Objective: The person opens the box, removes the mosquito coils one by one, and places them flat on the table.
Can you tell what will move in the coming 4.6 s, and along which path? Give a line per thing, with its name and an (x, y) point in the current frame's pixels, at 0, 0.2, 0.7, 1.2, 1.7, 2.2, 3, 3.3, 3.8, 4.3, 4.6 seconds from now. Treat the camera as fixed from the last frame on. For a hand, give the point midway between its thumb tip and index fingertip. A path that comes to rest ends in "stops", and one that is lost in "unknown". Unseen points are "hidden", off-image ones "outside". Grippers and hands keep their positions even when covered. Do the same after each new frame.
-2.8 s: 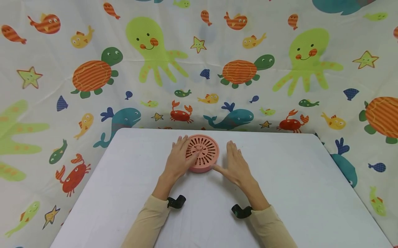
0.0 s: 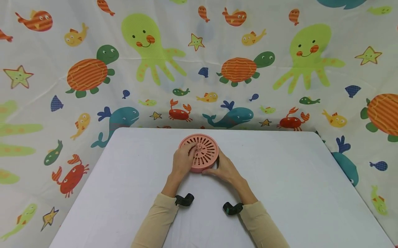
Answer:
pink slotted round lid: (199, 149) (199, 150) (199, 150) (198, 148) (197, 147) (192, 147) (183, 145) (177, 144) (167, 142) (159, 143) (156, 144)
left hand: (193, 145) (193, 145) (193, 145) (192, 144) (190, 143) (185, 142) (175, 141) (169, 140) (159, 138) (151, 139) (148, 140)

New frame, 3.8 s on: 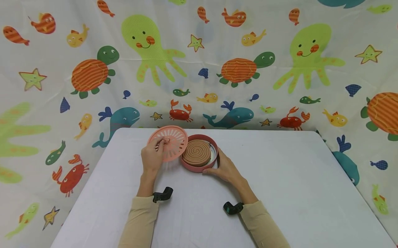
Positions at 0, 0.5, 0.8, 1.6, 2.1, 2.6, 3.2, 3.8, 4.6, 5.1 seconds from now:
pink slotted round lid: (167, 143) (160, 143) (157, 145) (153, 148) (151, 150) stops
left hand: (159, 139) (151, 139) (148, 141) (144, 145) (142, 147) (142, 149) (142, 150) (142, 149) (142, 146) (142, 142)

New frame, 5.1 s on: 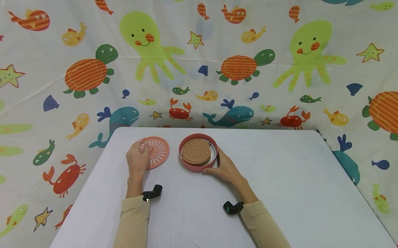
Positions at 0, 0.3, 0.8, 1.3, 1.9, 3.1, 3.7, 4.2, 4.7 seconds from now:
left hand: (141, 141) (146, 139) (155, 141) (164, 141) (172, 143) (176, 147) stops

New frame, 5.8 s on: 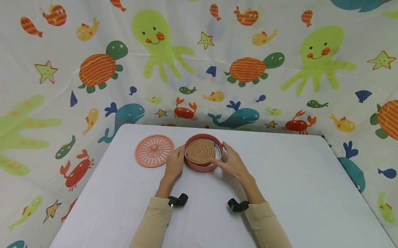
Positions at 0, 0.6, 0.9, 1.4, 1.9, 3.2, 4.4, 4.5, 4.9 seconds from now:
right hand: (213, 151) (213, 143) (212, 141) (207, 143) (205, 144) (205, 148) (206, 144) stops

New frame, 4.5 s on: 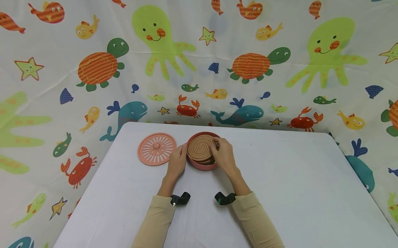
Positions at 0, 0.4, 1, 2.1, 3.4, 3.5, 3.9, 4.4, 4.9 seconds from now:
brown spiral mosquito coil: (201, 147) (202, 147) (202, 146) (203, 145) (212, 140) (213, 139) (217, 137) (224, 135) (229, 134)
right hand: (208, 141) (208, 142) (207, 143) (207, 143) (218, 138) (220, 137) (224, 136) (231, 134) (237, 133)

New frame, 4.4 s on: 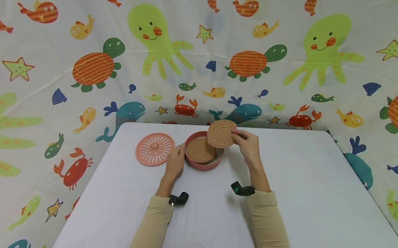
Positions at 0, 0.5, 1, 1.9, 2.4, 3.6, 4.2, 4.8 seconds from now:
brown spiral mosquito coil: (222, 134) (227, 132) (232, 132) (238, 132) (238, 133) (236, 138) stops
right hand: (229, 132) (235, 131) (239, 131) (244, 132) (244, 134) (241, 139) stops

